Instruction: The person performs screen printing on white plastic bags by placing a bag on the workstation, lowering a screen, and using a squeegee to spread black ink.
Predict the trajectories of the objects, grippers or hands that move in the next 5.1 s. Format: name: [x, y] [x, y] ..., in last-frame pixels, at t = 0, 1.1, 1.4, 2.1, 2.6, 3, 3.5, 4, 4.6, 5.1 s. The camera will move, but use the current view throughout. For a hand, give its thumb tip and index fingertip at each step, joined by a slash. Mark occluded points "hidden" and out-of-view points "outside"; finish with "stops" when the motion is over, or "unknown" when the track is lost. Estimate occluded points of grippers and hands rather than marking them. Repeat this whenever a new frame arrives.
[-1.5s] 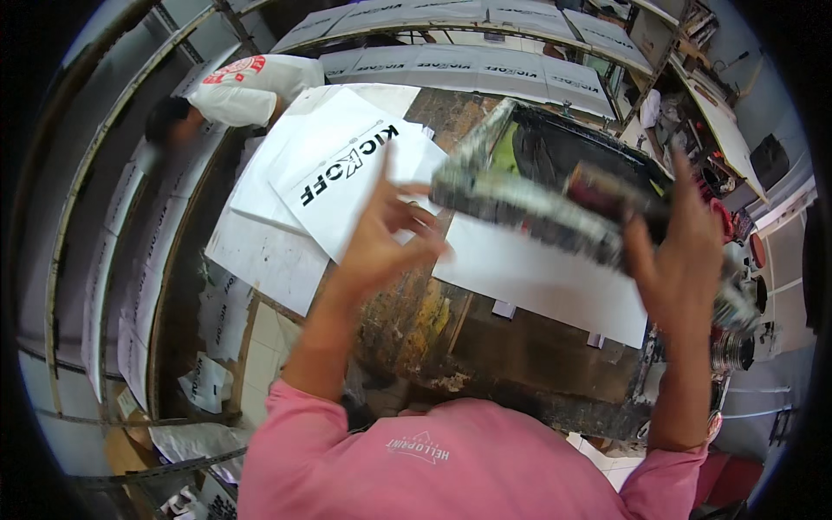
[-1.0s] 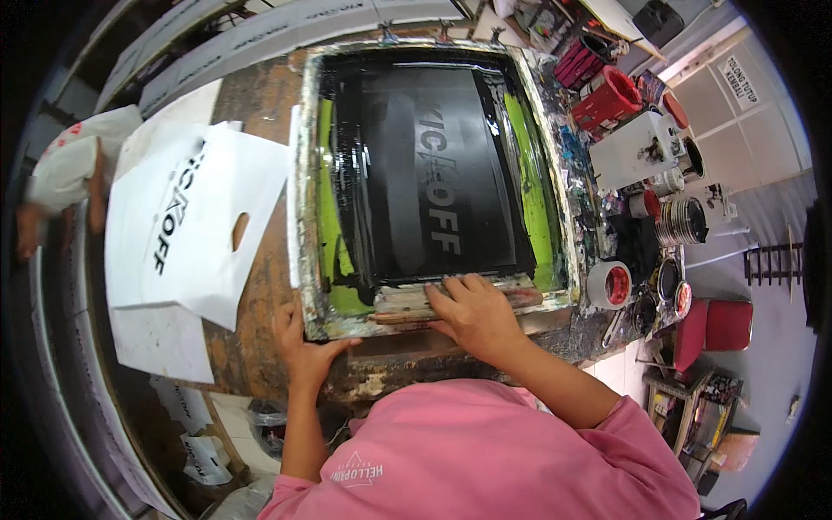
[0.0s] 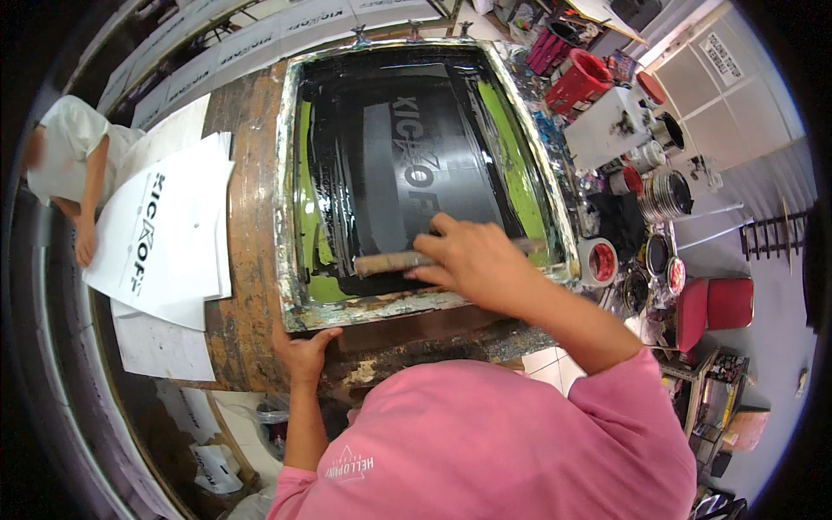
ink-stained screen printing frame: [416, 179] outside [349, 22] [379, 15] [376, 6] [376, 4] [411, 163] [406, 174] [411, 180] [417, 175]
wooden squeegee: [449, 256] [399, 77] outside outside outside outside [452, 228] [392, 68] [421, 199] [438, 266]
white plastic bag: hidden [413, 144] [369, 202] [198, 240] stops
left hand: [338, 327]/[279, 290] [330, 218]/[301, 196] [237, 253]/[210, 235] [442, 214]/[406, 157] [433, 220]/[399, 167] [433, 196]/[403, 153] [335, 321]/[283, 275] [354, 336]/[307, 306] [342, 334]/[301, 302] [337, 319]/[294, 291]
right hand: [416, 277]/[425, 253] outside outside/[490, 12] outside outside outside [431, 247]/[419, 222] [371, 76]/[369, 63] [394, 220]/[398, 192] [403, 285]/[417, 261]

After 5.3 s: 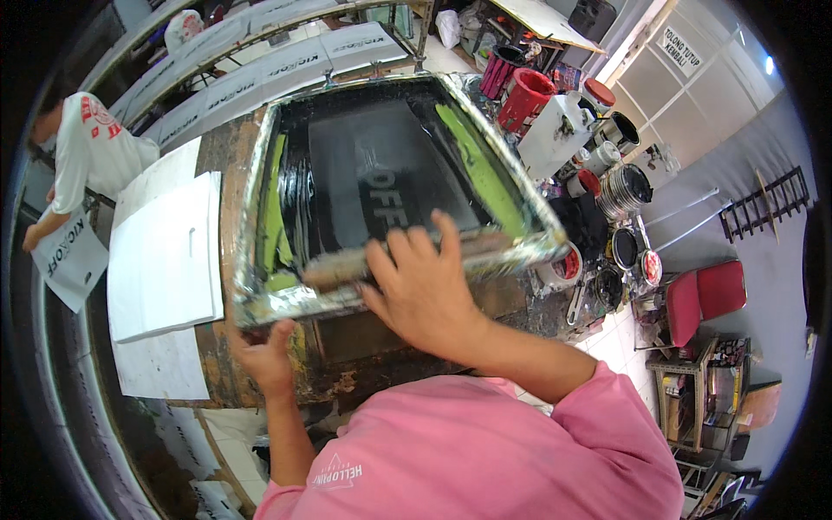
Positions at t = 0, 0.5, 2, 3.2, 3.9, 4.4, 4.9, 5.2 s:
ink-stained screen printing frame: [383, 188] [296, 109] [349, 185] [384, 205] [331, 133] [292, 60] [299, 94] [305, 114]
wooden squeegee: [408, 257] [268, 61] [407, 254] [384, 204] [375, 73] [273, 27] [349, 30] [368, 46]
white plastic bag: hidden [380, 217] [185, 254] [185, 254] [185, 254] hidden hidden hidden
white plastic bag: hidden hidden hidden hidden [368, 207] [369, 169] [280, 242] [199, 254]
left hand: [288, 318]/[237, 295] [348, 311]/[294, 281] [318, 319]/[262, 280] [330, 348]/[286, 324] [344, 304]/[286, 266] [328, 254]/[288, 228] [187, 294]/[169, 272] [166, 254]/[130, 238]
right hand: [363, 292]/[380, 261] [302, 87]/[355, 71] [390, 282]/[384, 237] [356, 219]/[368, 207] [332, 77]/[373, 48] [312, 33]/[371, 34] [319, 35]/[387, 41] [327, 62]/[355, 10]

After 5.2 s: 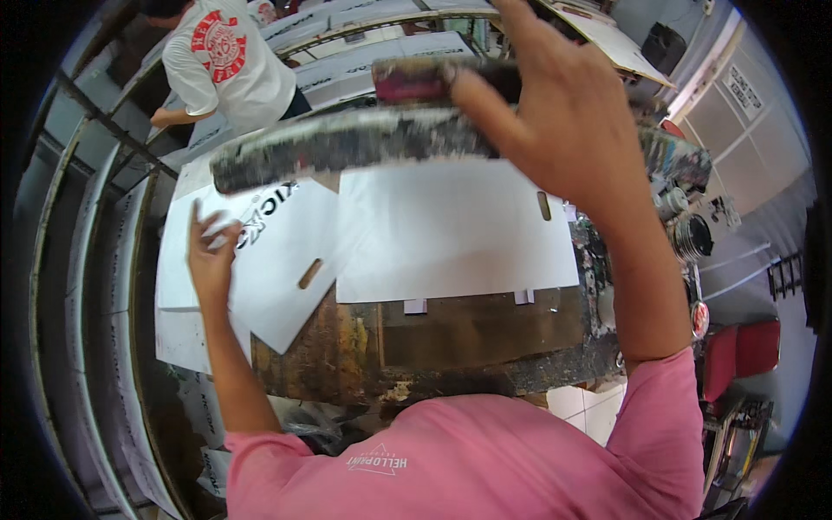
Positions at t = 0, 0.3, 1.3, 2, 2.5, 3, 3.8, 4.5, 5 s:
ink-stained screen printing frame: [429, 136] [456, 203] [460, 224] [474, 214] [426, 126] [426, 119] [447, 198] [457, 228] [460, 229]
wooden squeegee: [501, 81] [496, 269] [470, 239] [494, 289] [414, 75] [416, 65] [492, 219] [465, 234] [449, 153]
white plastic bag: [455, 231] hidden hidden hidden [458, 238] [461, 221] [263, 249] stops
left hand: [234, 237]/[195, 215] [381, 337]/[337, 288] [384, 357]/[349, 326] [357, 323]/[309, 293] [417, 324]/[366, 284] [352, 243]/[330, 222] [342, 309]/[297, 245] [391, 365]/[348, 337] [388, 364]/[342, 331]
right hand: [460, 89]/[486, 37] [491, 285]/[476, 260] [446, 256]/[448, 227] [451, 313]/[470, 280] [434, 119]/[476, 87] [439, 84]/[497, 84] [452, 242]/[483, 146] [445, 256]/[440, 223] [417, 163]/[433, 155]

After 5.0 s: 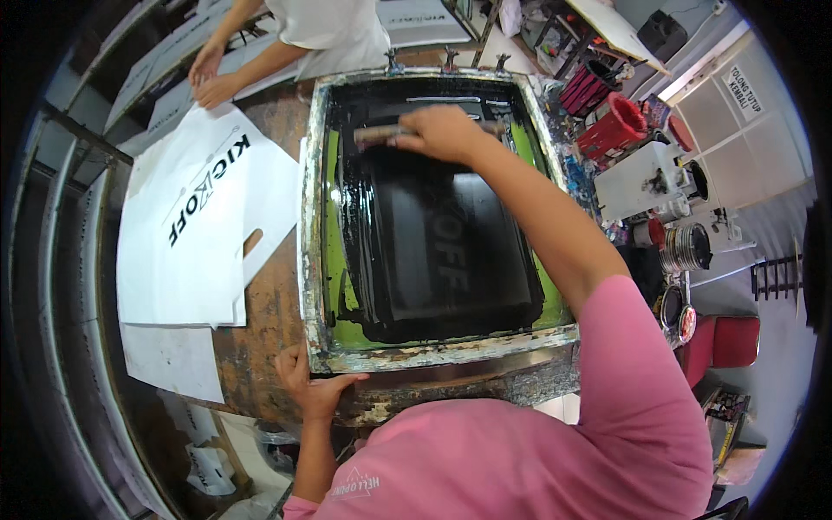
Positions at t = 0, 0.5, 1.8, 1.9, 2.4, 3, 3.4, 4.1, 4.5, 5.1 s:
ink-stained screen printing frame: [439, 221] [465, 222] [464, 114] [452, 120] [446, 202] [431, 210] [433, 215] [446, 215] [411, 176] [373, 117]
wooden squeegee: [429, 133] [509, 315] [532, 19] [554, 33] [516, 269] [438, 98] [450, 189] [482, 324] [486, 79] [478, 5]
white plastic bag: hidden hidden [374, 234] [318, 239] [228, 245] [228, 245] [228, 245] [228, 245] hidden hidden
white plastic bag: hidden hidden [618, 302] [618, 302] hidden hidden hidden hidden [433, 239] [425, 222]
left hand: [362, 375]/[310, 342] [323, 352]/[249, 313] [240, 284]/[219, 262] [197, 286]/[179, 264] [333, 351]/[270, 281] [368, 370]/[319, 326] [364, 373]/[315, 337] [348, 351]/[291, 317] [387, 320]/[326, 277] [402, 332]/[335, 289]
right hand: [390, 145]/[410, 134] [461, 343]/[482, 303] [490, 25]/[546, 8] [476, 19]/outside [493, 295]/[485, 221] [420, 109]/[416, 92] [425, 209]/[426, 179] [445, 349]/[461, 321] [484, 100]/[532, 80] [482, 12]/[524, 23]

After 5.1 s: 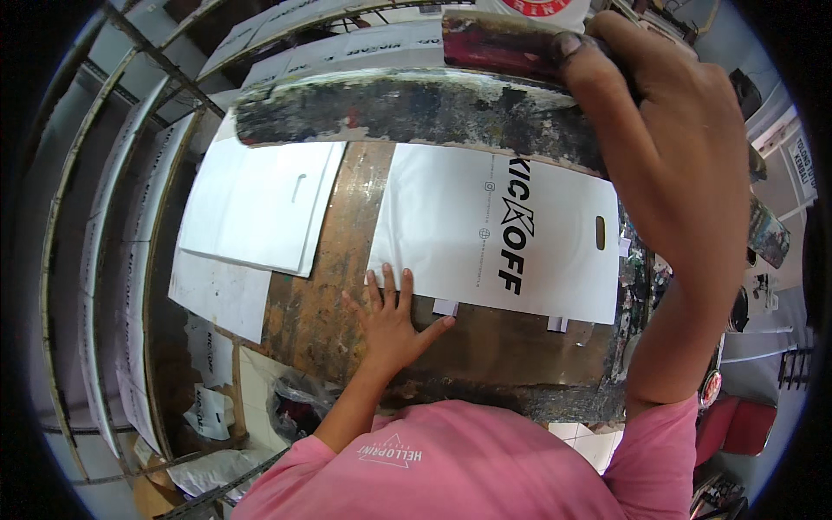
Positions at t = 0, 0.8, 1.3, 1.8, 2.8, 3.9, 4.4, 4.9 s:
ink-stained screen printing frame: [494, 114] [471, 112] [486, 144] [508, 226] [497, 215] [529, 80] [580, 95] [555, 125]
wooden squeegee: [572, 55] [583, 70] [571, 114] [514, 337] [531, 255] [526, 30] [560, 27] [593, 73]
white plastic bag: [497, 231] [408, 230] [286, 168] [286, 168] [286, 168] hidden hidden hidden
white plastic bag: hidden [545, 264] [545, 264] hidden hidden [512, 223] [457, 218] [300, 225]
left hand: [451, 325]/[400, 270] [306, 246]/[283, 216] [294, 231]/[245, 167] [402, 340]/[373, 304] [414, 344]/[377, 289] [452, 305]/[413, 254] [319, 242]/[298, 213] [262, 199]/[215, 163]
right hand: [574, 61]/[601, 71] [594, 73]/[614, 61] [578, 127]/[613, 49] [484, 350]/[495, 319] [514, 262]/[529, 247] [607, 50]/[641, 97] [607, 28]/[651, 105] [595, 27]/[637, 103]

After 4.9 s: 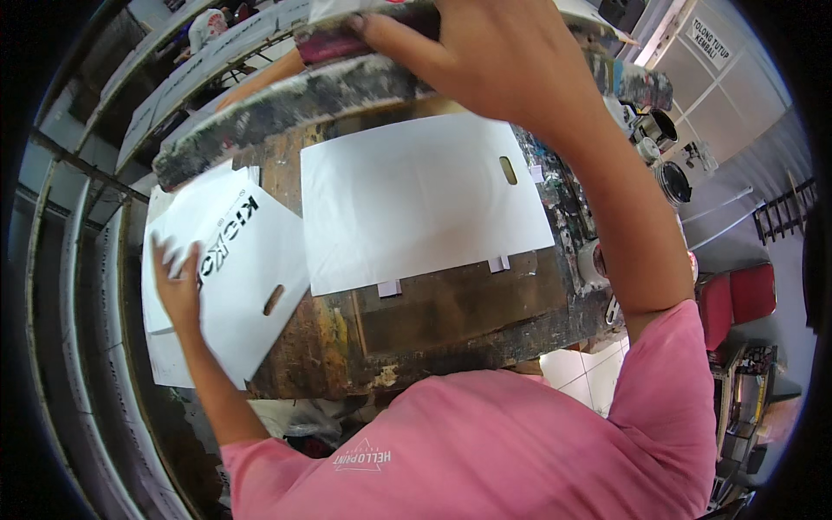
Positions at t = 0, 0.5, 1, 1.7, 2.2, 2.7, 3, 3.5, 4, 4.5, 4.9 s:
ink-stained screen printing frame: [377, 84] [421, 196] [419, 203] [423, 202] [404, 171] [334, 75] [324, 87] [330, 93] [371, 119] [425, 194] [421, 206]
wooden squeegee: [390, 32] [431, 159] [409, 128] [460, 268] [432, 159] [410, 115] [393, 85] [362, 31] [407, 60] [465, 289] [442, 222]
white plastic bag: [422, 201] [422, 201] [422, 201] [422, 201] [422, 201] [418, 194] [411, 192] [360, 210] [233, 246] stops
left hand: [201, 254]/[153, 237] [373, 336]/[327, 313] [378, 346]/[332, 320] [369, 333]/[332, 314] [307, 281]/[224, 256] [395, 303]/[337, 276] [371, 265]/[339, 238] [251, 273]/[236, 256] [203, 263]/[173, 246] [368, 335]/[322, 309] [371, 350]/[324, 326]
right hand: [371, 0]/[445, 36] [431, 172]/[413, 155] [389, 140]/[390, 121] [441, 290]/[445, 264] [410, 175]/[432, 131] [367, 37]/[422, 28] [356, 36]/[427, 40] [355, 31]/[429, 41] [386, 65]/[420, 21] [446, 314]/[442, 283] [427, 246]/[416, 212]

